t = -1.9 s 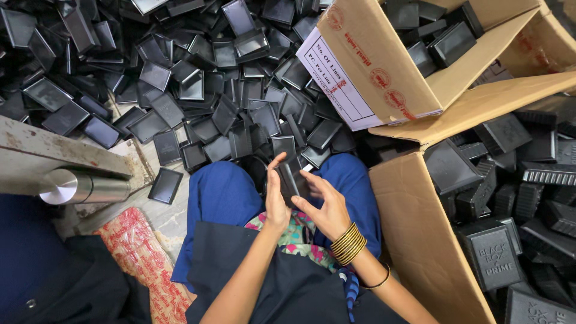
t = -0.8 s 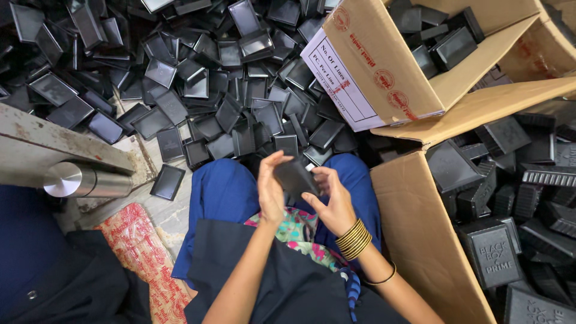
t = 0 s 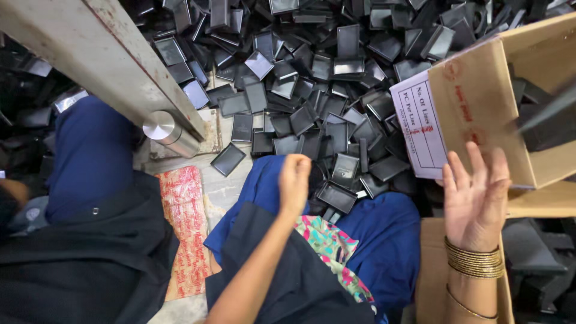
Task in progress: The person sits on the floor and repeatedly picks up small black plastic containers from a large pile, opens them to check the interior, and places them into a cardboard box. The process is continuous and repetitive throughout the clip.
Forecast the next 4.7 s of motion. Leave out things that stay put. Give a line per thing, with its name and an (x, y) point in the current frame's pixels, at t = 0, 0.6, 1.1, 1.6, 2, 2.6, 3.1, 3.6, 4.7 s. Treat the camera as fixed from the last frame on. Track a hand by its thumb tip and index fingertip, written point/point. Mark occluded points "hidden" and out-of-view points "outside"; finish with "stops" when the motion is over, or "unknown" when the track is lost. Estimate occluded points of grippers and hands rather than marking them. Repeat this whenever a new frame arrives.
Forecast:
black plastic container: (549, 110) outside stops
black plastic container: (262, 143) (262, 143) (248, 169) (289, 192) (302, 178) (347, 203) (359, 204) (374, 207) outside
black plastic container lid: (345, 168) (345, 168) (345, 168) (341, 176) (384, 237) (378, 213) (354, 204) (350, 206) hidden
left hand: (305, 162)/(306, 164) (253, 162)/(250, 145) (229, 155)/(237, 150) (299, 209)/(275, 179) (303, 189)/(293, 162) (320, 185)/(335, 176) (330, 190)/(345, 179) (330, 194)/(345, 181) (312, 167)/(306, 152)
right hand: (489, 179)/(489, 158) (361, 219)/(362, 209) (338, 218)/(347, 195) (347, 182)/(353, 164) (392, 224)/(383, 215) (365, 230)/(389, 205) (346, 227)/(367, 193) (343, 228)/(361, 195) (393, 197)/(387, 182)

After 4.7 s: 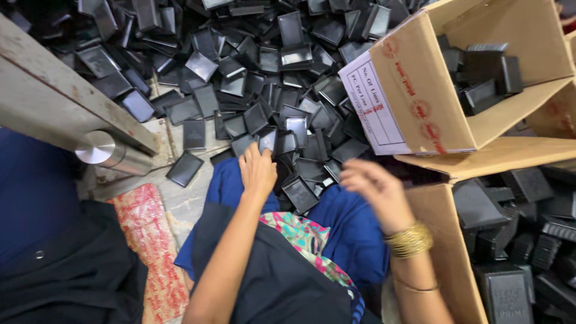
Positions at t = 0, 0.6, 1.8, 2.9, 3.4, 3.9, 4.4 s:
black plastic container: (265, 142) (222, 218) (285, 198) (294, 218) (504, 77) (499, 82) (499, 82)
black plastic container lid: (311, 169) (305, 170) (328, 191) (302, 216) hidden hidden hidden
black plastic container: (194, 134) (194, 134) (194, 134) (194, 134) (194, 134) (200, 130) (215, 136)
left hand: (275, 161)/(267, 148) (208, 179)/(220, 189) (267, 176)/(285, 164) (275, 177)/(282, 198) (265, 157)/(261, 145) (207, 138)/(188, 118) (219, 138)/(205, 123)
right hand: (354, 178)/(347, 163) (308, 175)/(307, 161) (321, 216)/(338, 184) (297, 233)/(302, 213) (409, 154)/(407, 144) (333, 211)/(330, 207) (326, 183)/(326, 181)

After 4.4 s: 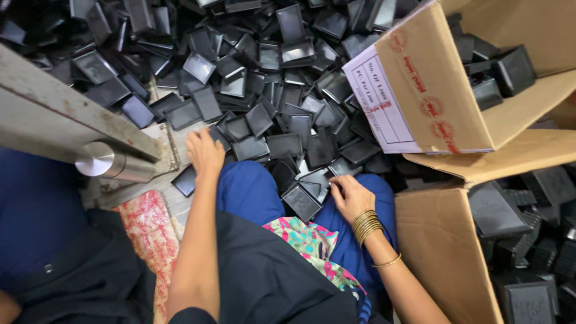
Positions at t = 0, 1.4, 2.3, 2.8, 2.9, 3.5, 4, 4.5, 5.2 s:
black plastic container: (217, 139) (234, 188) (298, 195) (306, 200) (308, 199) (312, 194) (303, 220) (557, 44) (518, 70)
black plastic container lid: hidden (342, 161) (359, 198) (314, 199) (316, 199) (316, 196) hidden hidden hidden
black plastic container lid: (284, 146) (284, 146) (284, 146) (284, 146) (284, 146) (284, 146) (284, 146) (284, 146) (319, 153)
left hand: (221, 141)/(206, 126) (251, 195)/(232, 169) (281, 181)/(296, 166) (294, 184)/(311, 170) (294, 183)/(312, 171) (291, 186)/(307, 170) (280, 184)/(289, 202) (255, 157)/(252, 144) (306, 155)/(305, 144)
right hand: (332, 184)/(332, 182) (331, 172)/(332, 161) (344, 207)/(369, 189) (309, 216)/(323, 177) (310, 216)/(324, 178) (308, 215)/(324, 176) (304, 236)/(309, 219) (390, 173)/(389, 149) (352, 188)/(348, 172)

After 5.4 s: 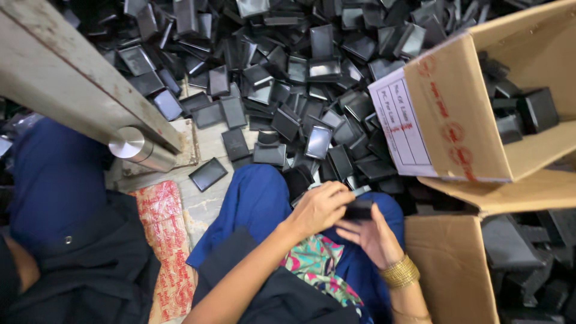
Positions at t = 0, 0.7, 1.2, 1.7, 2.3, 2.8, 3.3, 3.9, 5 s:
black plastic container lid: (356, 211) (367, 241) (360, 191) (347, 206) (329, 220) (392, 162) hidden hidden hidden
black plastic container: (233, 112) (231, 105) (313, 178) (340, 207) (327, 221) (383, 161) (550, 113) stops
black plastic container: (311, 212) (311, 212) (311, 212) (311, 212) (311, 212) (311, 212) (304, 204) (279, 180) (325, 194)
black plastic container lid: hidden hidden hidden hidden hidden (333, 195) (333, 195) (312, 200) (332, 190)
left hand: (345, 208)/(352, 197) (247, 118)/(232, 92) (288, 160)/(311, 150) (325, 190)/(339, 173) (304, 186)/(313, 201) (265, 177)/(291, 174) (264, 166)/(270, 169) (270, 161)/(269, 147) (309, 179)/(322, 165)
right hand: (377, 207)/(350, 204) (358, 260)/(375, 243) (352, 219)/(372, 187) (335, 224)/(358, 189) (329, 240)/(339, 215) (387, 197)/(398, 187) (306, 228)/(311, 205) (327, 221)/(317, 203) (325, 207)/(346, 178)

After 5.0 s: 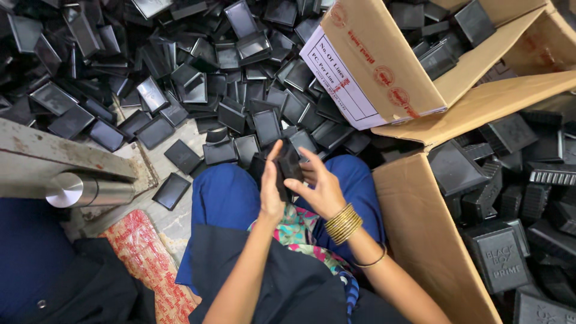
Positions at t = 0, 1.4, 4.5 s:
black plastic container: (285, 171) (414, 33) hidden
left hand: (266, 162)/(277, 143) (245, 151)/(267, 149) (207, 39)/(205, 45)
right hand: (288, 184)/(302, 149) (390, 105)/(387, 79) (327, 184)/(324, 180)

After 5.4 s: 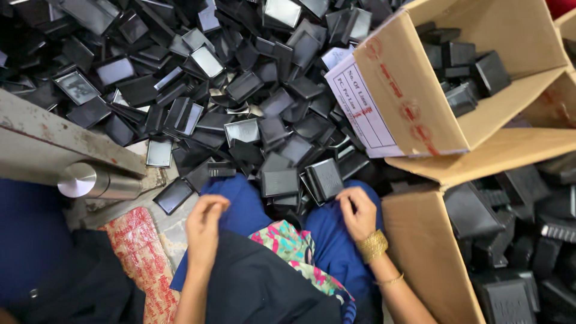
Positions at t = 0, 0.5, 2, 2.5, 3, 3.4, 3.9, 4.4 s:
black plastic container: (280, 183) (281, 174) hidden hidden hidden (310, 216) (310, 208) (309, 206)
black plastic container lid: (326, 178) (340, 178) hidden hidden hidden (355, 204) (316, 210) (314, 208)
left hand: (220, 201)/(227, 202) (286, 195)/(293, 167) unknown
right hand: (342, 196)/(341, 197) (342, 192)/(355, 179) unknown

